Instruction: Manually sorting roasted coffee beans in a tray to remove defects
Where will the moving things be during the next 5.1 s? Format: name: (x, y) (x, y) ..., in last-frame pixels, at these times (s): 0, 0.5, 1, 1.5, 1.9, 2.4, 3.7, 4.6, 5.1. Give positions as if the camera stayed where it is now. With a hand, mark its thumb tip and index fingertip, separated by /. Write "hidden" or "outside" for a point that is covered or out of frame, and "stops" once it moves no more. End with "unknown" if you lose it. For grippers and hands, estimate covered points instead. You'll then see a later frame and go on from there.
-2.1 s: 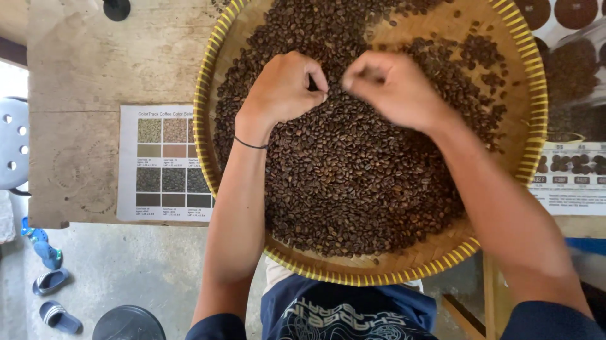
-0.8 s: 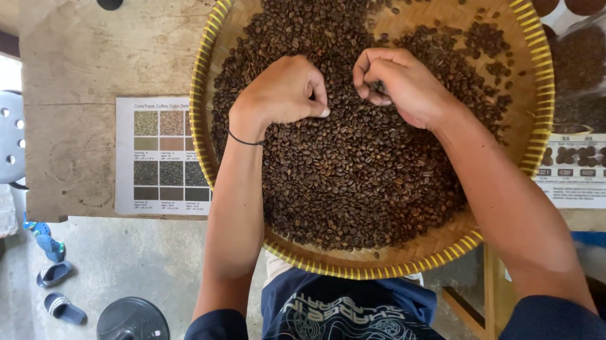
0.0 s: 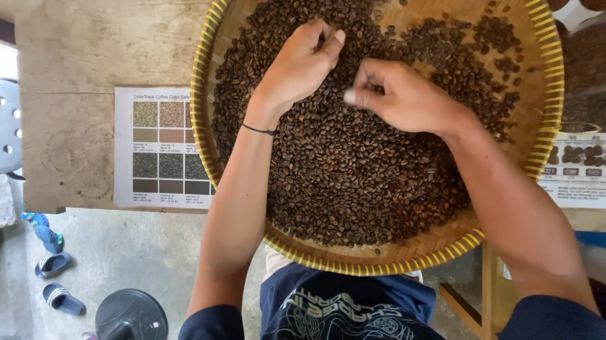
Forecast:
pile of roasted coffee beans: (350, 137) (350, 137) (350, 137) (350, 137) (350, 137) (350, 137) (343, 127) (361, 105) (361, 105)
left hand: (343, 35)/(333, 54) (317, 19)/(327, 31) (309, 17)/(329, 22) (298, 18)/(318, 31) (316, 22)/(333, 35) (344, 30)/(377, 41) (296, 2)/(319, 1) (337, 22)/(354, 14) (354, 37)/(370, 32)
right hand: (347, 98)/(356, 102) (326, 133)/(322, 124) (341, 94)/(343, 103) (328, 126)/(329, 130) (354, 84)/(353, 88) (377, 38)/(353, 37) (345, 110)/(320, 99) (384, 18)/(388, 14) (383, 30)/(390, 32)

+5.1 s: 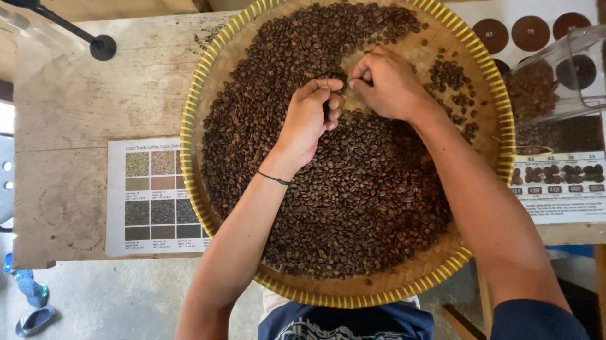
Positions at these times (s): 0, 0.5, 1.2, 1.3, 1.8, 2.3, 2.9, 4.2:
pile of roasted coffee beans: (331, 162) (331, 162) (331, 162) (331, 162) (331, 162) (331, 162) (331, 162) (350, 148)
handful of defective coffee beans: hidden (332, 109) (328, 107) (328, 107) (325, 106) (327, 107) (364, 115) hidden
left hand: (327, 92)/(339, 87) (330, 79)/(354, 91) (323, 86)/(339, 85) (322, 92)/(337, 84) (318, 80)/(341, 84) (318, 79)/(342, 83) (358, 91)/(370, 75) (409, 163)/(402, 121)
right hand: (352, 82)/(358, 83) (341, 111)/(344, 103) (384, 69)/(382, 68) (379, 78)/(376, 76) (369, 95)/(366, 89) (371, 91)/(369, 88) (354, 84)/(342, 81) outside

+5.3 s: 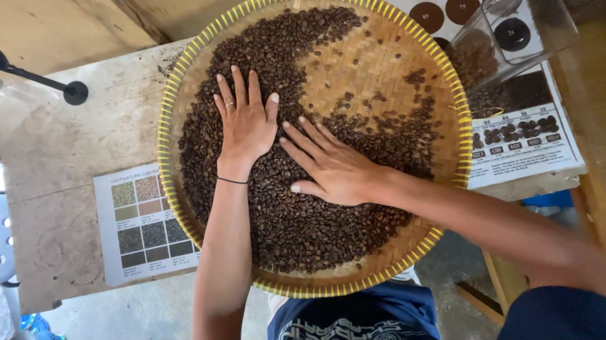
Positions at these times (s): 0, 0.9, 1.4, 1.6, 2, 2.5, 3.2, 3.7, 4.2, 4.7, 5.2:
left hand: (273, 91)/(251, 71) (296, 107)/(280, 77) (305, 111)/(304, 89) (282, 91)/(287, 80) (286, 89)/(312, 95) (216, 89)/(228, 98) (219, 88)/(223, 95) (218, 83)/(234, 77) (223, 81)/(225, 96) (230, 95)/(227, 80) (218, 84)/(221, 86)
right hand: (291, 187)/(280, 142) (332, 53)/(331, 50) (325, 69)/(325, 67) (324, 69)/(328, 72) (294, 112)/(298, 108) (272, 62)/(271, 61) (244, 50)/(238, 49) (239, 68)/(236, 69) (310, 86)/(287, 75) (273, 190)/(254, 160) (333, 181)/(312, 150)

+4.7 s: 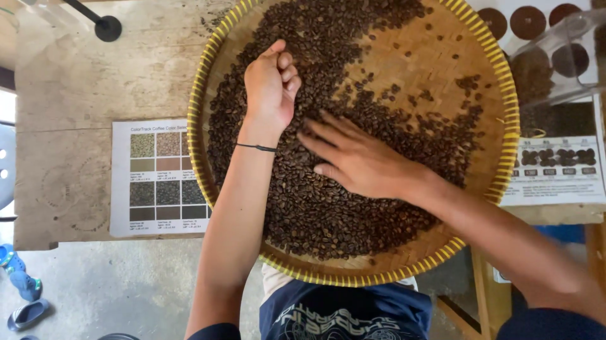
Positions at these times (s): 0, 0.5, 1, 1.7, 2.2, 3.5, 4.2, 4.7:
pile of roasted coffee beans: (327, 144) (330, 147) (328, 156) stops
left hand: (280, 63)/(282, 46) (276, 48)/(280, 50) (327, 92)/(330, 96) (318, 111)/(326, 113) (343, 141)/(344, 141) (335, 93)/(330, 93) (313, 80)/(319, 94) (312, 72)/(325, 90)
right hand: (315, 169)/(300, 134) (373, 172)/(358, 136) (357, 137)/(348, 126) (367, 109)/(367, 104) (386, 100)/(383, 99) (383, 107)/(377, 110) (327, 125)/(324, 116) (341, 117)/(338, 117)

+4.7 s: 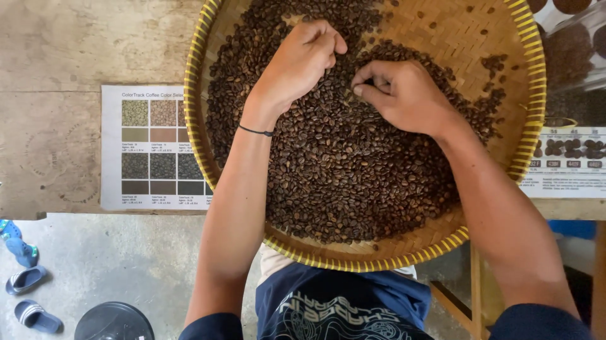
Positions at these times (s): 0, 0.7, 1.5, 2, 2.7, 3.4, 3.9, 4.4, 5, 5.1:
left hand: (330, 33)/(342, 56) (347, 101)/(358, 108) (322, 115)/(337, 122) (346, 36)/(325, 47) (308, 20)/(319, 28) (334, 43)/(342, 53) (354, 37)/(375, 49) (353, 37)/(398, 39) (507, 88)/(531, 24) (529, 76)/(548, 14)
right hand: (358, 89)/(354, 89) (378, 129)/(370, 125) (396, 96)/(386, 98) (337, 122)/(331, 115) (356, 97)/(344, 87) (340, 144)/(325, 143) (423, 49)/(409, 57) (476, 33)/(460, 18) (411, 65)/(405, 69) (427, 70)/(422, 74)

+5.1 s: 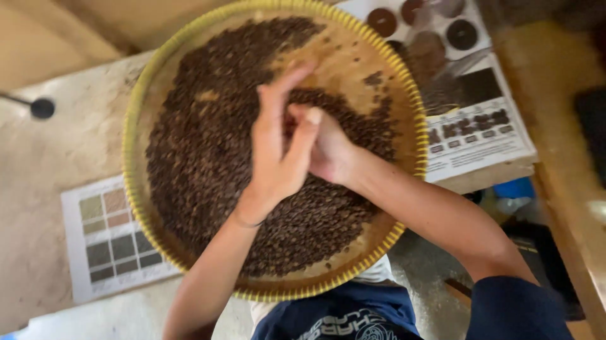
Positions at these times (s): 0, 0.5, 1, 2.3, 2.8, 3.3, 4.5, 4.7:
left hand: (317, 109)/(309, 68) (309, 152)/(308, 114) (244, 167)/(251, 155) (293, 139)/(289, 135) (289, 135)/(281, 130) (263, 126)/(265, 125) (287, 136)/(284, 135) (287, 138)/(287, 137)
right hand: (286, 113)/(286, 117) outside (419, 50)/(395, 54) (317, 130)/(315, 131) (309, 158)/(302, 153) (304, 146)/(301, 143) (323, 158)/(324, 151) (321, 160)/(319, 150)

